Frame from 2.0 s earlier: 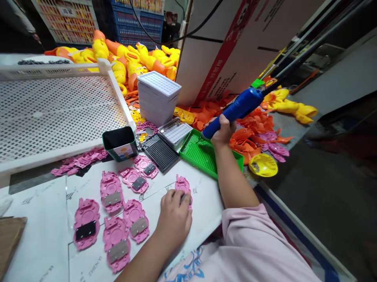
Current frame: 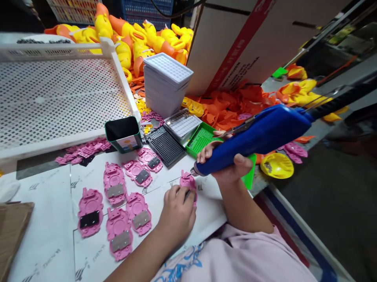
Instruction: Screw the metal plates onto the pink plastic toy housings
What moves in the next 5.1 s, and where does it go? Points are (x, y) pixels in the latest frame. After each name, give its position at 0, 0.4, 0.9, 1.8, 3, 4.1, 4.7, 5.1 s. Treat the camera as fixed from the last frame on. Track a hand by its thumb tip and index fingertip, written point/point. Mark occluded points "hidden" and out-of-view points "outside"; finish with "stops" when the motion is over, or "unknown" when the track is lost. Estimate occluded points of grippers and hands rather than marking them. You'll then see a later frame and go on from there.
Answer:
blue electric screwdriver: (253, 141) (244, 139) (241, 151) outside (248, 100) (264, 130) (249, 137) (245, 142)
pink toy housing with plate: hidden hidden hidden hidden (197, 188) (191, 183) stops
left hand: (191, 205)/(195, 192) (190, 205)/(196, 193) (191, 205)/(196, 193) (209, 220)/(217, 204) (195, 202)/(199, 193) (197, 198)/(198, 184) (200, 200)/(199, 185) (200, 200)/(199, 190)
right hand: (238, 155)/(217, 145) (231, 153)/(213, 141) (214, 180)/(198, 154) (368, 186)/(365, 183) (236, 100)/(232, 105) (249, 145)/(225, 130) (231, 153)/(212, 137) (224, 165)/(204, 151)

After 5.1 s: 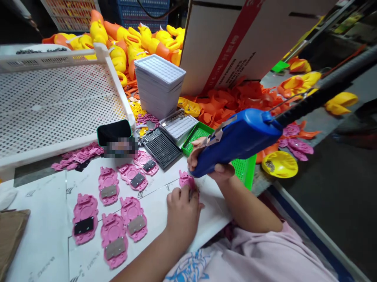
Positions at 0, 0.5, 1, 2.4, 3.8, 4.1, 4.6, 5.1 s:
blue electric screwdriver: (236, 143) (261, 91) (245, 98) (247, 136) (236, 152) (233, 149) (310, 104) (242, 92)
pink toy housing with grey plate: (114, 240) (114, 240) (114, 240) (114, 240) (114, 240) (114, 240) (114, 240) (107, 234)
left hand: (197, 203)/(196, 193) (196, 202)/(196, 187) (194, 202)/(197, 188) (197, 203)/(197, 190) (197, 204)/(197, 190) (198, 205)/(197, 189) (231, 264)/(240, 235) (141, 243)/(145, 221)
right hand: (214, 168)/(195, 153) (246, 95)/(239, 100) (230, 100)/(227, 105) (229, 155)/(213, 146) (206, 181)/(192, 155) (209, 174)/(195, 153) (285, 117)/(266, 116) (229, 93)/(226, 100)

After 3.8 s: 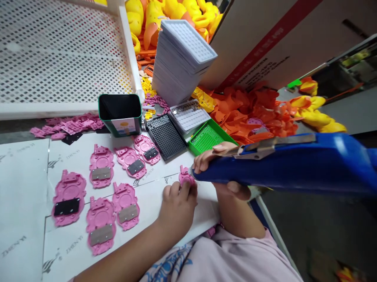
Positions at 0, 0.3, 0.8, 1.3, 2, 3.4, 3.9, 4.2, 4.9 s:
blue electric screwdriver: (289, 163) (275, 158) (371, 125) (276, 95) (273, 94) hidden (286, 97) (276, 95) (270, 97)
pink toy housing with grey plate: (125, 206) (125, 206) (125, 206) (123, 203) (181, 189) (184, 178) stops
pink toy housing with grey plate: (101, 226) (101, 226) (101, 226) (93, 222) (163, 195) (166, 184) stops
left hand: (192, 201)/(195, 187) (192, 201)/(195, 186) (218, 263)/(232, 238) (128, 232)/(139, 212) (186, 211)/(191, 199) (196, 199)/(195, 187) (194, 201)/(194, 189) stops
right hand: (232, 187)/(218, 154) (236, 180)/(217, 152) (336, 133)/(305, 127) (263, 92)/(253, 100) (262, 92)/(254, 97) unknown

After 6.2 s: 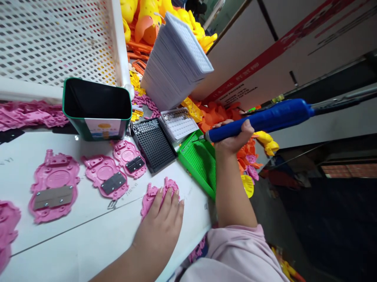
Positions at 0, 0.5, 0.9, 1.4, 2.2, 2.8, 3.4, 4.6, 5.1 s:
blue electric screwdriver: (260, 121) (273, 124) (275, 162) (250, 168) (302, 137) (259, 116) (261, 117) (260, 114) (288, 134)
pink toy housing with grey plate: (171, 191) (171, 191) (171, 191) (172, 191) (172, 190) (171, 192) (196, 238) (193, 242) (193, 242)
pink toy housing with grey plate: (150, 201) (150, 200) (150, 201) (151, 202) (151, 199) (150, 200) (160, 209) (173, 194) (172, 192)
left hand: (180, 218)/(181, 203) (179, 218)/(181, 203) (181, 217)/(181, 203) (182, 218)/(182, 202) (180, 217)/(182, 203) (179, 214)/(179, 203) (190, 237)/(193, 228) (181, 223)/(184, 211) (180, 222)/(183, 209)
right hand: (251, 120)/(232, 125) (263, 121)/(240, 124) (286, 170)/(253, 151) (258, 181)/(231, 165) (284, 142)/(264, 122) (249, 116)/(229, 123) (253, 116)/(236, 119) (249, 118)/(235, 118) (292, 137)/(265, 118)

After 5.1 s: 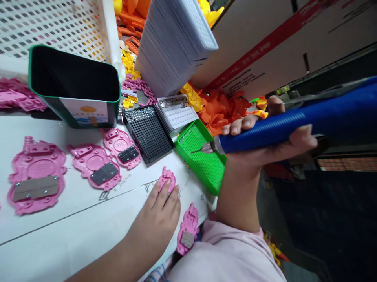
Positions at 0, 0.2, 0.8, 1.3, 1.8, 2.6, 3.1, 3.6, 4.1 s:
blue electric screwdriver: (297, 121) (280, 153) (272, 157) (276, 175) (268, 101) (262, 101) (262, 100) (308, 108) (266, 105)
right hand: (302, 125)/(271, 103) (284, 165)/(254, 146) (262, 176)/(237, 150) (249, 197)/(228, 154) (259, 102)/(240, 104) (250, 100)/(232, 107) (249, 102)/(231, 109) (285, 111)/(263, 103) (253, 107)/(237, 110)

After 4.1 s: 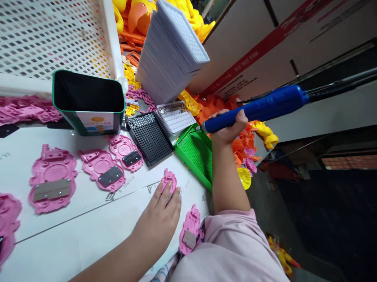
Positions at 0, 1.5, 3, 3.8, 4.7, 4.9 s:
blue electric screwdriver: (256, 109) (268, 157) (321, 239) (280, 117) (248, 105) (247, 106)
pink toy housing with grey plate: (169, 184) (169, 185) (214, 222) hidden hidden hidden
pink toy housing with black plate: (8, 230) (8, 230) (8, 230) hidden (7, 216) (26, 243)
pink toy housing with grey plate: (53, 179) (53, 179) (53, 179) (53, 179) (45, 164) (69, 186)
pink toy housing with dark grey plate: (104, 170) (104, 170) (104, 170) (104, 170) (102, 176) (115, 204)
pink toy housing with black plate: (126, 153) (126, 153) (126, 153) (126, 153) (124, 155) (138, 177)
left hand: (175, 213)/(179, 200) (176, 213)/(181, 199) (220, 266)/(225, 243) (28, 224)/(39, 175) (112, 193)/(119, 160) (121, 218)/(138, 183)
right hand: (245, 111)/(231, 115) (253, 177)/(231, 148) (341, 232)/(324, 211) (275, 113)/(262, 111) (239, 102)/(231, 106) (241, 102)/(230, 105)

